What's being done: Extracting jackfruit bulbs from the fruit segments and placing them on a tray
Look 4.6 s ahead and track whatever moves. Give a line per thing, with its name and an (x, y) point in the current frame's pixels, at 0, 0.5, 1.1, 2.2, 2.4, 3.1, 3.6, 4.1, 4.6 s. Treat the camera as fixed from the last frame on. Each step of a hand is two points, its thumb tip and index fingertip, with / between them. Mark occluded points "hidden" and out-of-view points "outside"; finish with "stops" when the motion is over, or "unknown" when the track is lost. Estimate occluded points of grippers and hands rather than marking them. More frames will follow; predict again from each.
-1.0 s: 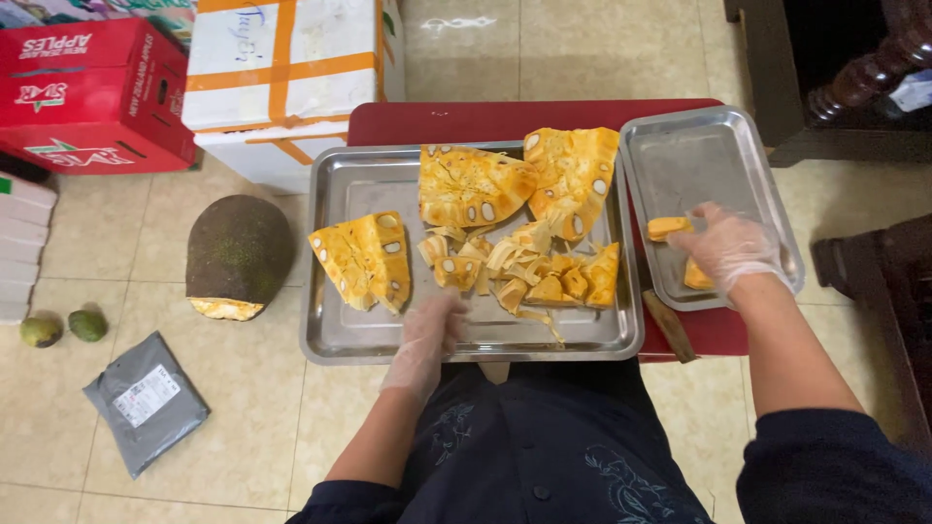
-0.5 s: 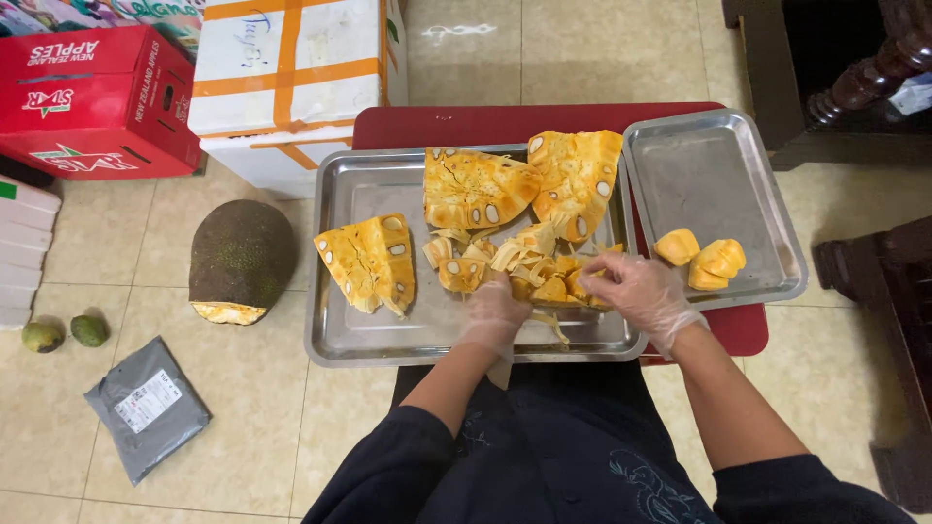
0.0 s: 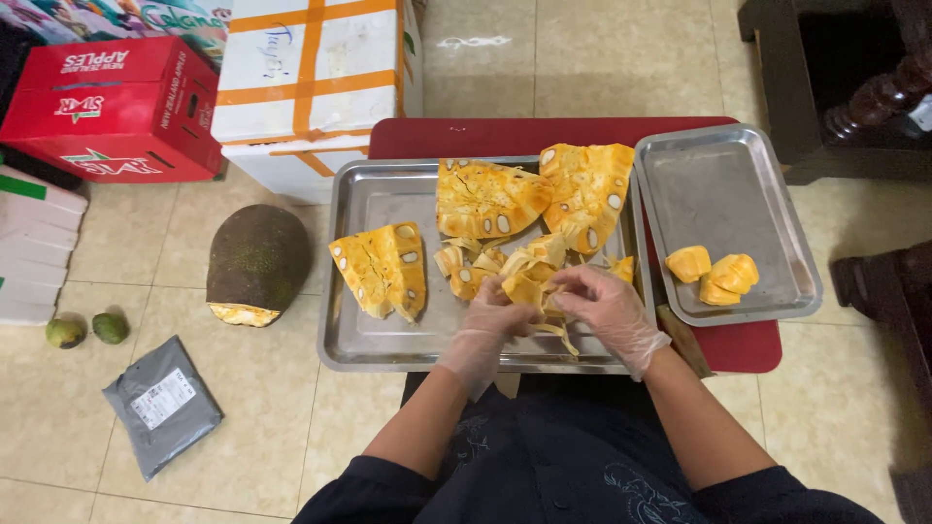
jackfruit bulb with fibrous strands: (524, 290) (510, 279) (516, 281) (522, 289) (521, 290) (518, 295) (520, 302) (509, 280) (506, 274)
left hand: (537, 315)/(518, 289) (530, 296)/(511, 267) (534, 285)/(524, 258) (540, 304)/(528, 273) (535, 302)/(528, 273) (522, 301)/(533, 270) (527, 308)/(534, 284) (508, 293)/(505, 255) (515, 292)/(507, 255)
right hand: (551, 300)/(552, 277) (524, 292)/(526, 273) (540, 293)/(542, 286) (540, 296)/(531, 285) (540, 297)/(529, 288) (562, 292)/(543, 276) (553, 268)/(560, 269) (542, 289)/(527, 261) (520, 281)/(526, 281)

